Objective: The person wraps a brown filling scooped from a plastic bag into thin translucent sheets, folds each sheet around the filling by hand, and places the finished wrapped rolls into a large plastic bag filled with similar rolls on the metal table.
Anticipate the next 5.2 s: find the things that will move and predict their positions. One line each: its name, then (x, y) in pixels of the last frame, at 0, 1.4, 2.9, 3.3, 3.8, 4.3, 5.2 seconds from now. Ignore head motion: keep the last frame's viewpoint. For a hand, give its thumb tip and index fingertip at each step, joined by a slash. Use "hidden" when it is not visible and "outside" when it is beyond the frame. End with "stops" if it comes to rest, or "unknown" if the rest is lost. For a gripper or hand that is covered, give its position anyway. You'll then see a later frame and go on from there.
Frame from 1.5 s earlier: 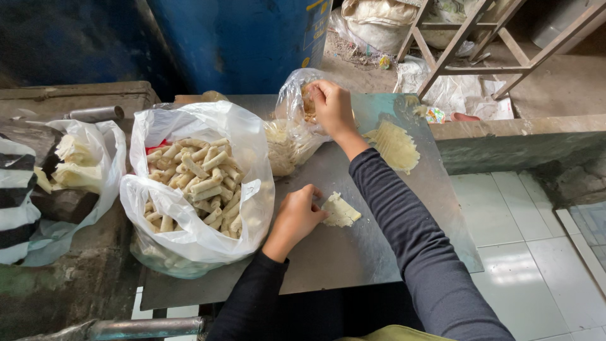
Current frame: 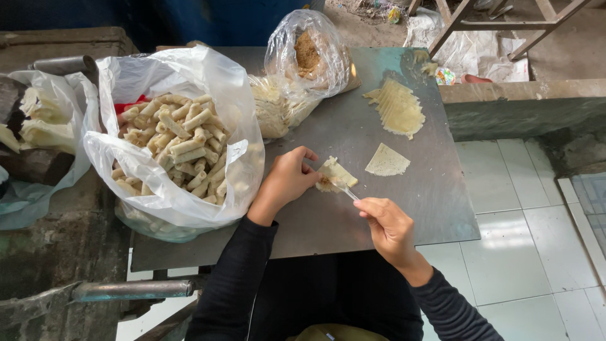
thin translucent wrapper sheet: (334, 176) (332, 174) (332, 164) (333, 164) (333, 162) (336, 153) hidden
left hand: (316, 175)/(313, 159) (327, 178)/(324, 171) (330, 173)/(320, 167) (329, 170)/(325, 169) (329, 167)/(327, 166) (332, 126)/(323, 123) (250, 119)/(222, 108)
right hand: (365, 208)/(359, 202) (340, 186)/(343, 176) (333, 173)/(342, 169) (338, 168)/(340, 167) (339, 167)/(339, 165) (343, 130)/(354, 130) (331, 75)/(327, 65)

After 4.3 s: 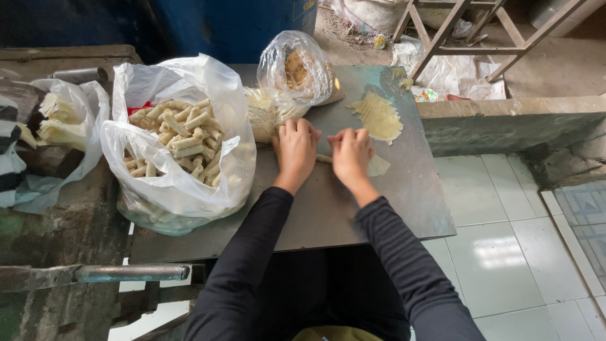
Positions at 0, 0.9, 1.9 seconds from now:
left hand: (319, 134)/(310, 130) (243, 117)/(219, 106) (321, 148)/(323, 142)
right hand: (330, 138)/(339, 138) (316, 87)/(312, 78) (305, 59)/(307, 57)

